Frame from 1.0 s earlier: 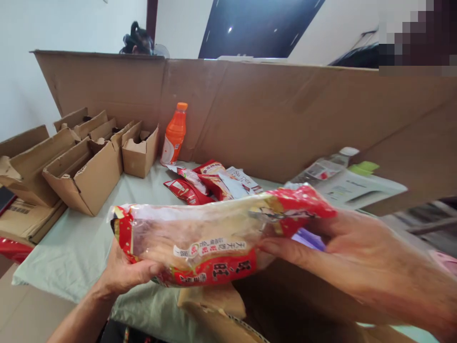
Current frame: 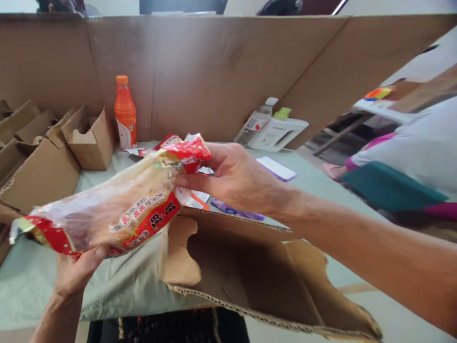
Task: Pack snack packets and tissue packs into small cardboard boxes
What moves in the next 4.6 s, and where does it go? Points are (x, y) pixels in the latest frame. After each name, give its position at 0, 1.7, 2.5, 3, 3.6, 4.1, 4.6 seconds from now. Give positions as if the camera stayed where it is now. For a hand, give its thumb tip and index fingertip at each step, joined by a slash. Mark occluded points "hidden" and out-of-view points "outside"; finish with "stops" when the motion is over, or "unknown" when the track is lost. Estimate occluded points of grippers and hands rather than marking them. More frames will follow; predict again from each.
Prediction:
red and clear rice cracker bag: (114, 205) (188, 183) (202, 144) stops
medium cardboard box: (257, 276) (257, 276) (257, 276) (171, 246) (63, 181) (72, 177) (72, 177)
purple tissue pack: (236, 209) (236, 209) (236, 209) (236, 209) (236, 209) (236, 209) (226, 182)
left hand: (100, 243)/(103, 209) (151, 206)/(147, 176) (148, 292)/(158, 210) (116, 280)/(97, 211) (79, 199)/(18, 205) (116, 210)/(72, 201) (175, 205)/(164, 182)
right hand: (169, 179)/(164, 173) (188, 170)/(198, 167) (308, 284)/(286, 263) (231, 274)/(215, 241) (222, 269)/(209, 261) (277, 244)/(258, 233) (224, 193)/(234, 173)

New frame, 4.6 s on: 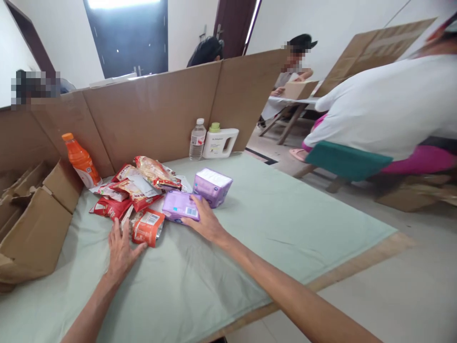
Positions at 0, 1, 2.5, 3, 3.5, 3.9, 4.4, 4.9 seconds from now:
medium cardboard box: (36, 233) (36, 233) (36, 233) (111, 281) (120, 303) (158, 260) (169, 262) (164, 259)
purple tissue pack: (213, 186) (213, 186) (213, 186) (213, 186) (213, 186) (213, 186) (213, 186) (171, 182)
left hand: (142, 241)/(127, 220) (165, 272)/(163, 246) (44, 273)/(31, 256) outside outside/(66, 306) (121, 312)/(116, 277) (127, 305)/(119, 273) (126, 302)/(119, 274)
right hand: (181, 217)/(188, 196) (208, 190)/(223, 171) unknown

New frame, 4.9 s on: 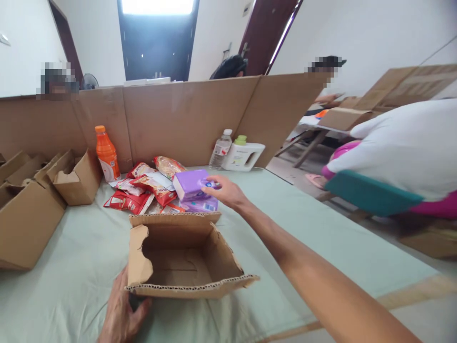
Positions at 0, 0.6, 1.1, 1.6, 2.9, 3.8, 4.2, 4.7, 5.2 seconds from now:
medium cardboard box: (182, 259) (183, 261) (181, 254) (175, 251) (195, 267) (173, 264) (181, 258) (181, 255) (177, 253)
purple tissue pack: (193, 184) (191, 185) (195, 191) (256, 241) (308, 211) (156, 261) (162, 257) stops
purple tissue pack: (202, 204) (202, 204) (202, 204) (202, 204) (202, 204) (202, 204) (202, 204) (196, 197) (246, 238)
left hand: (143, 294)/(136, 266) (141, 295)/(135, 267) (140, 293)/(136, 271) (142, 288)/(137, 269) (188, 324)/(177, 267) (138, 295)/(147, 289) (135, 295)/(143, 282) (131, 285)/(143, 274) (133, 279)/(142, 268)
right hand: (202, 188)/(203, 180) (199, 197)/(187, 174) (203, 206)/(190, 177) (262, 246)/(235, 223) (278, 241)/(282, 207) (160, 273)/(149, 249) (207, 205)/(204, 195) (201, 216)/(197, 192) (243, 210)/(241, 225)

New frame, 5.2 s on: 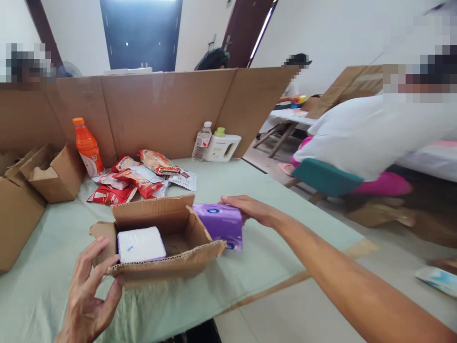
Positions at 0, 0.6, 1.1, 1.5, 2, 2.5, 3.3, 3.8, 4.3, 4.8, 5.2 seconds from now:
medium cardboard box: (157, 243) (166, 245) (168, 248) (171, 255) (168, 257) (166, 249) (165, 247) (166, 249) (160, 251) (158, 253) (220, 258)
purple tissue pack: (220, 224) (230, 236) (208, 233) (176, 228) (174, 248) (165, 239) (165, 239) hidden hidden hidden hidden
left hand: (113, 271)/(120, 260) (115, 276)/(121, 266) (111, 278)/(123, 279) (110, 283)/(121, 285) (110, 283)/(120, 286) (105, 282)/(111, 274) (127, 260)/(118, 238) (125, 257)/(131, 239) (120, 256)/(129, 239) (119, 253)/(129, 238) (185, 247)/(185, 224)
right hand: (217, 198)/(217, 213) (231, 250)/(238, 218) unknown

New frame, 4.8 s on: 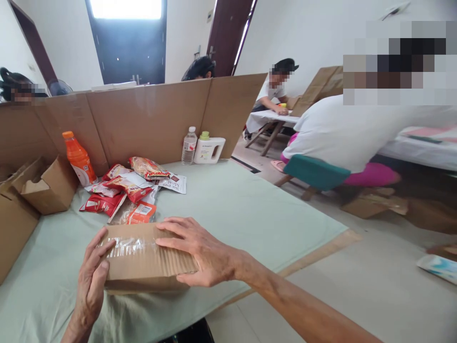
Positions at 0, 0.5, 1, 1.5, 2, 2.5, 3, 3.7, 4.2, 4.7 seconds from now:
medium cardboard box: (146, 257) (206, 257) (258, 193) (247, 165) (241, 169) stops
small cardboard box: (46, 185) (46, 185) (46, 185) (46, 185) (46, 185) (46, 185) (46, 185) (58, 194) (52, 196) (63, 283)
left hand: (104, 258)/(115, 243) (166, 248)/(167, 226) (192, 253)/(190, 235) (189, 259)/(194, 245) (187, 260)/(193, 248) (193, 263)/(194, 250) (200, 319)/(200, 298) (47, 198)/(38, 185) (47, 199)/(47, 197) (9, 290)/(12, 287)
right hand: (181, 278)/(155, 245) (238, 279)/(213, 243) (276, 197)/(278, 184) (257, 164)/(261, 158) (256, 164)/(278, 152) (243, 222)/(238, 217) (221, 236)/(220, 229) (167, 265)/(161, 251) (166, 261)/(159, 248) (164, 259)/(158, 248)

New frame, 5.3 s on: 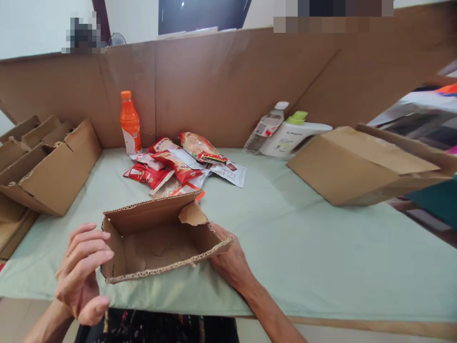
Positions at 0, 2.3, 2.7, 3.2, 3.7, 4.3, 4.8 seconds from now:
small cardboard box: (161, 238) (175, 238) (178, 236) (182, 243) (183, 246) stops
left hand: (105, 296)/(115, 259) (128, 253)/(132, 252) (130, 251)/(132, 248) (133, 255)/(133, 252) (137, 258)/(135, 242) (144, 260)/(138, 240) (133, 273)/(136, 245)
right hand: (207, 244)/(197, 230) (213, 246)/(206, 241) (211, 245)/(204, 241) (212, 219)/(206, 217) (199, 200)/(196, 194) (210, 196)/(214, 186) (188, 181)/(189, 172)

